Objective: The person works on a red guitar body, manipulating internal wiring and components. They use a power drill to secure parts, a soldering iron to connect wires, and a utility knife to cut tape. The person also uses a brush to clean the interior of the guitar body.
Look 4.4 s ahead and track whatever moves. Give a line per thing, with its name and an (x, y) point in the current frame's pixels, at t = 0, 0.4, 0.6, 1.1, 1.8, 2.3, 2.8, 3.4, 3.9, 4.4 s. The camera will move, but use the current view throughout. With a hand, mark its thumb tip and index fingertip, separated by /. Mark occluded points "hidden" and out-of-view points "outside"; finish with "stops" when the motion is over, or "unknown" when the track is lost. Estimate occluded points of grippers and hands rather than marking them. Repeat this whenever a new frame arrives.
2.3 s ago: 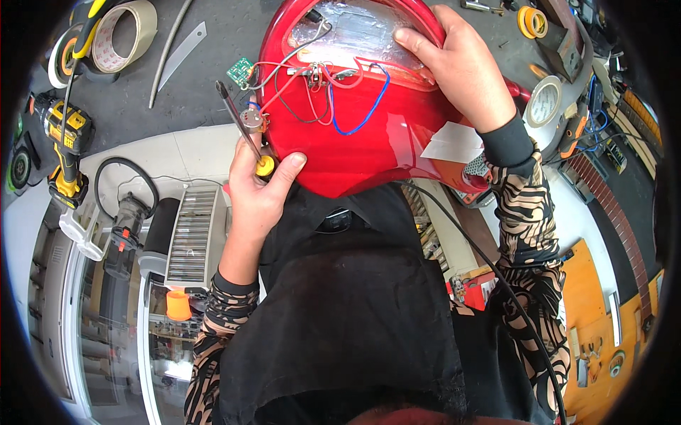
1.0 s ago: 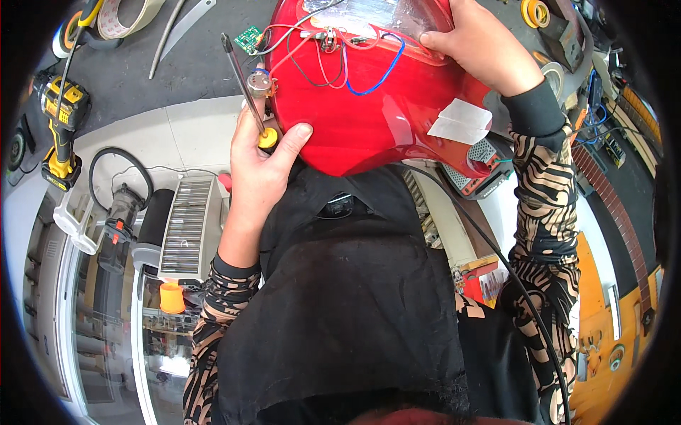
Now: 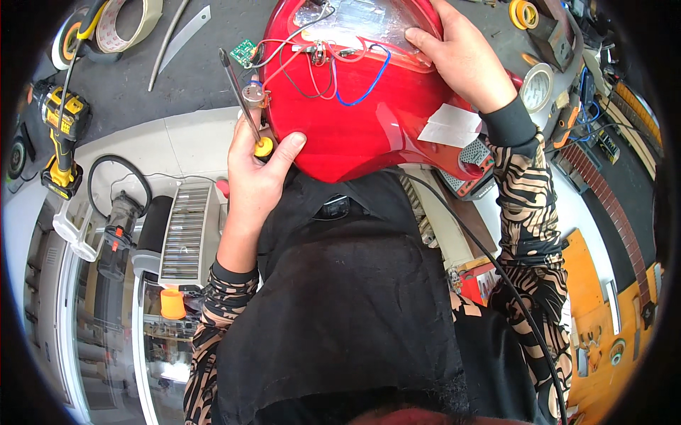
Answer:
red guitar body: (370, 90) (370, 90) (368, 90) (361, 92) (363, 90) (361, 91) (352, 92) (344, 94) (338, 97) (333, 99)
left hand: (301, 136)/(270, 93) (302, 136)/(271, 92) (301, 138)/(270, 96) (300, 139)/(268, 100) (300, 135)/(272, 97) (299, 135)/(266, 92) (298, 135)/(264, 92) (295, 136)/(263, 94) (292, 135)/(261, 94) (286, 134)/(255, 94)
right hand: (417, 28)/(420, 14) (397, 12)/(416, 6) outside outside outside outside outside (357, 8)/outside (360, 34)/(320, 14) (354, 38)/(321, 11)

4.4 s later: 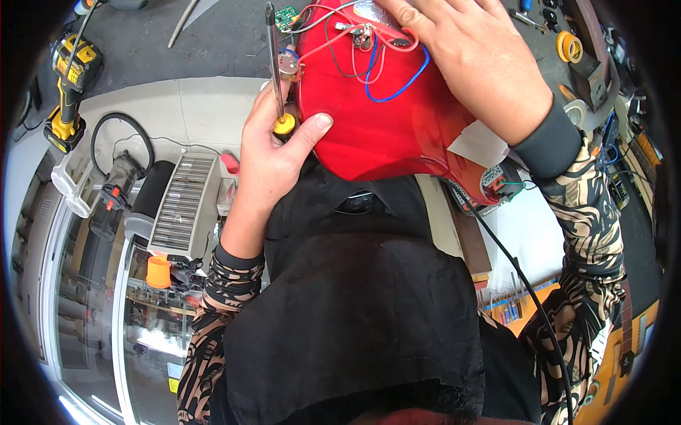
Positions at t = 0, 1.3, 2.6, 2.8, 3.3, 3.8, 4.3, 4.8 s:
red guitar body: (392, 93) (409, 79) (421, 78) (415, 74) (416, 73) (419, 71) (421, 75) (418, 87)
yellow and black screwdriver: (279, 93) (279, 109) (282, 104) (285, 110) (284, 108) (286, 110) (286, 108) (269, 104)
left hand: (329, 118)/(301, 69) (326, 127)/(299, 81) (327, 125)/(302, 79) (329, 128)/(304, 81) (333, 126)/(307, 76) (334, 126)/(309, 79) (333, 125)/(311, 84) (309, 121)/(283, 78)
right hand: (432, 38)/(402, 0) (450, 44)/(393, 11) (472, 61)/(443, 35) (443, 21)/outside (428, 31)/outside (445, 25)/outside (461, 16)/outside (454, 20)/outside

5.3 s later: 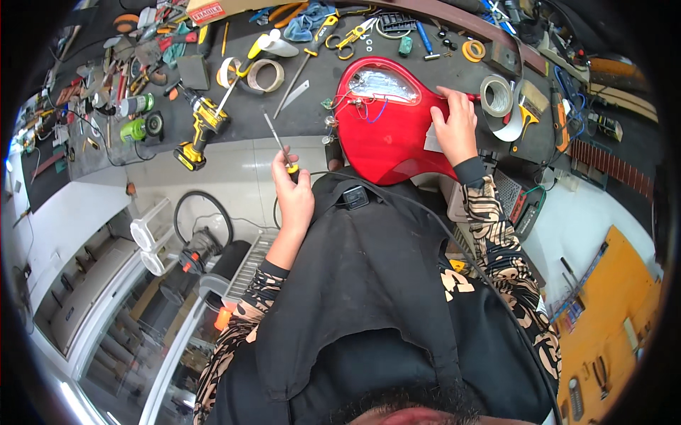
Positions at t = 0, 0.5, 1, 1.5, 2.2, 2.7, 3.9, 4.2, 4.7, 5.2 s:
yellow and black screwdriver: (284, 152) (271, 141) (313, 84) (315, 69) (301, 84) stops
yellow-handled scissors: (349, 39) (349, 39) (349, 39) (349, 39) (349, 39) (349, 39) (276, 162) (204, 247) (198, 318) (224, 338)
left hand: (303, 171)/(285, 149) (283, 161)/(275, 135) (302, 100)/(304, 87) (304, 89)/(308, 76) (333, 68)/(327, 58) (306, 68)/(308, 57) (286, 179)/(284, 154) (223, 256)/(213, 238) (208, 322)/(198, 310) (218, 335)/(222, 331)
right hand: (435, 109)/(440, 90) (410, 149)/(418, 130) (421, 198)/(435, 186) (429, 223)/(439, 215) (430, 229)/(437, 222) (396, 55)/(394, 46) (408, 95)/(400, 108) (277, 164)/(272, 169) (203, 237)/(205, 236) (212, 297)/(211, 292)

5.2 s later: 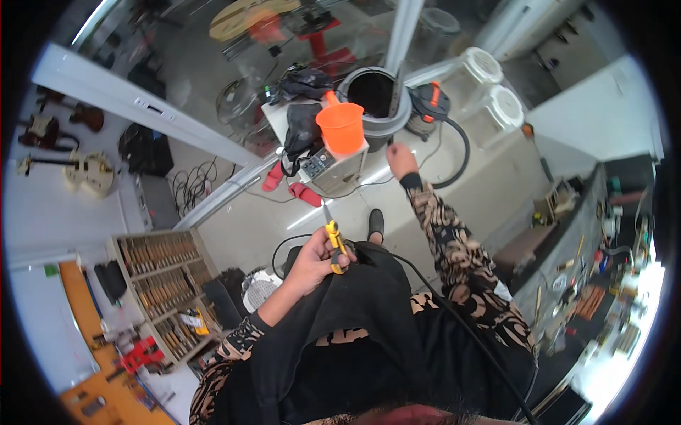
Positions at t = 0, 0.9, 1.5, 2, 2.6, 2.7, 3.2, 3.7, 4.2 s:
yellow-handled scissors: (334, 238) (313, 321) (299, 415) outside (340, 422) (343, 422) (347, 422) (336, 424) outside
left hand: (346, 260)/(341, 237) (333, 314)/(312, 308) (303, 411)/(298, 405) outside (330, 421)/(337, 415) (332, 420)/(339, 415) (338, 420)/(345, 416) (325, 424)/(335, 418) outside/(325, 420)
right hand: (385, 148)/(388, 150) (297, 77)/(306, 79) (260, 316)/(259, 315) (265, 393)/(266, 392) outside/(264, 421) outside/(259, 422) outside outside outside

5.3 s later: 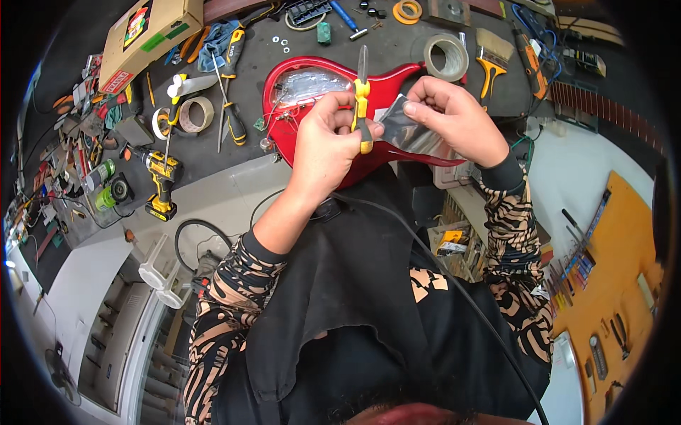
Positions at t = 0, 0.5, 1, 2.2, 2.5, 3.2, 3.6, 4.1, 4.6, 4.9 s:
yellow-handled scissors: (362, 104) (386, 121) (396, 104) (391, 109) (392, 128) (362, 166) (380, 164) (382, 155) stops
strip of silver foil tape: (417, 133) (459, 152) (467, 153) (457, 148) (434, 141) (403, 95) (406, 104) (412, 107) (408, 102) (405, 101)
left hand: (384, 128)/(367, 101) (405, 144)/(384, 121) (414, 131)/(389, 101) (417, 131)/(390, 103) (413, 142)/(393, 121) (377, 188)/(359, 164) (391, 188)/(379, 158) (396, 178)/(382, 151) (393, 175)/(384, 148) (392, 174)/(380, 148)
right hand: (405, 109)/(408, 109) (435, 78)/(430, 79) (419, 119)/(421, 120) (418, 113)/(419, 112) (429, 102)/(423, 92) (410, 96)/(413, 96) (399, 99)/(408, 104) (402, 101)/(410, 107) (398, 98)/(402, 104) (396, 98)/(397, 102)

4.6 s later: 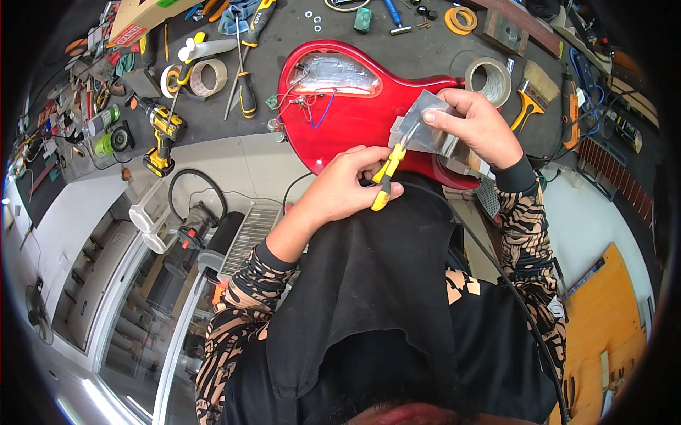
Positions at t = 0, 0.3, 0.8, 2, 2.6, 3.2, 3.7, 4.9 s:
yellow-handled scissors: (392, 166) (389, 164) (390, 164) (388, 163) (389, 162) (394, 160) (397, 159) (404, 152)
left hand: (398, 192)/(396, 159) (397, 191)/(393, 157) (396, 191)/(392, 157) (393, 193)/(392, 154) (393, 193)/(391, 154) (398, 193)/(394, 153) (402, 190)/(397, 152) (411, 180)/(401, 159)

